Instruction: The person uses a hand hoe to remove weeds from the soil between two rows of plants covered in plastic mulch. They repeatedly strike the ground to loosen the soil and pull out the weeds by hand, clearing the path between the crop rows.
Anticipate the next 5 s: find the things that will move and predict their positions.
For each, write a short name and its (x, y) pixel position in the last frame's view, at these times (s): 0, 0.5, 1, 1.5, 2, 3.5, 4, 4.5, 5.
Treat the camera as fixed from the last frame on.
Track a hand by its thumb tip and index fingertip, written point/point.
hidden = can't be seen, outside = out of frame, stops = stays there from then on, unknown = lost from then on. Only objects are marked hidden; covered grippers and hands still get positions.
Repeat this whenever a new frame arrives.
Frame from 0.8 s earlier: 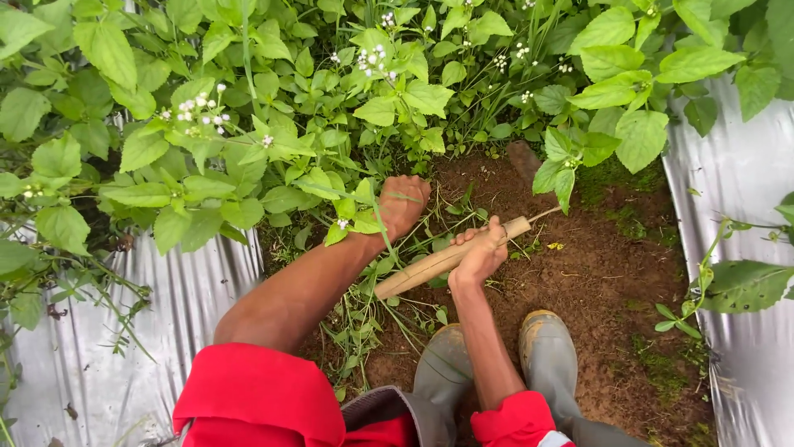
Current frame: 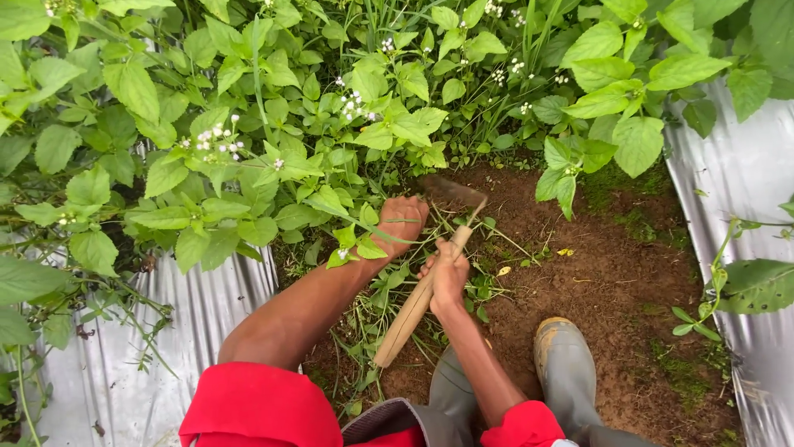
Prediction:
wooden-handled hand hoe: (440, 267) (427, 273) (412, 275) (425, 271) (421, 276) (400, 293) (386, 300) (383, 299) (372, 305)
bunch of pulled green weeds: (395, 271) (390, 271) (378, 276) (374, 276) (379, 277) (358, 288) (338, 283) (332, 288) (314, 297)
left hand: (411, 202)/(410, 214) (404, 212)/(400, 197) (384, 198)/(384, 199) (367, 203)/(363, 204) (376, 211)/(367, 219) (378, 227)/(374, 235) (373, 235)/(368, 234) (373, 238)/(369, 240) (344, 231)/(343, 239)
right hand: (442, 239)/(439, 251) (427, 251)/(424, 262) (405, 253)/(404, 264) (420, 245)/(416, 255) (419, 250)/(416, 260) (396, 265)/(394, 277) (387, 271)/(384, 284) (385, 269)/(385, 283) (372, 277)/(370, 289)

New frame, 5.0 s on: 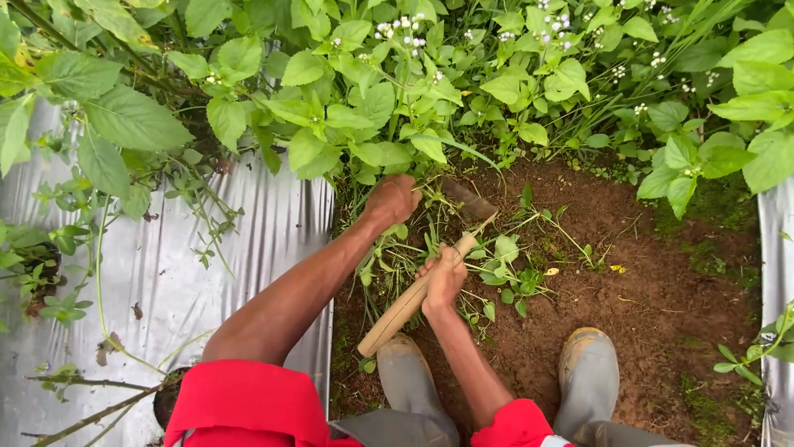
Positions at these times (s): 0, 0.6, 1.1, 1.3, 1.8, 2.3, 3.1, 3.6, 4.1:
wooden-handled hand hoe: (438, 273) (411, 280) (447, 269) (494, 268) (492, 286) (561, 271) (584, 309) (514, 295) (525, 289)
bunch of pulled green weeds: (399, 246) (386, 241) (404, 254) (430, 256) (431, 255) (420, 253) (523, 258) stops
left hand: (416, 199)/(410, 206) (359, 226)/(359, 231) (420, 221)/(426, 203) (449, 246)/(460, 224) (440, 266)/(463, 258) (442, 255)/(441, 240) (537, 298)/(560, 286) (483, 266)/(504, 264) (469, 260)/(486, 255)
right hand: (444, 246)/(439, 258) (414, 252)/(408, 264) (456, 241)/(450, 254) (511, 240)/(501, 254) (527, 264)/(507, 270) (598, 249)/(570, 255) (629, 284)/(597, 291) (547, 274)/(522, 282) (566, 270)/(540, 273)

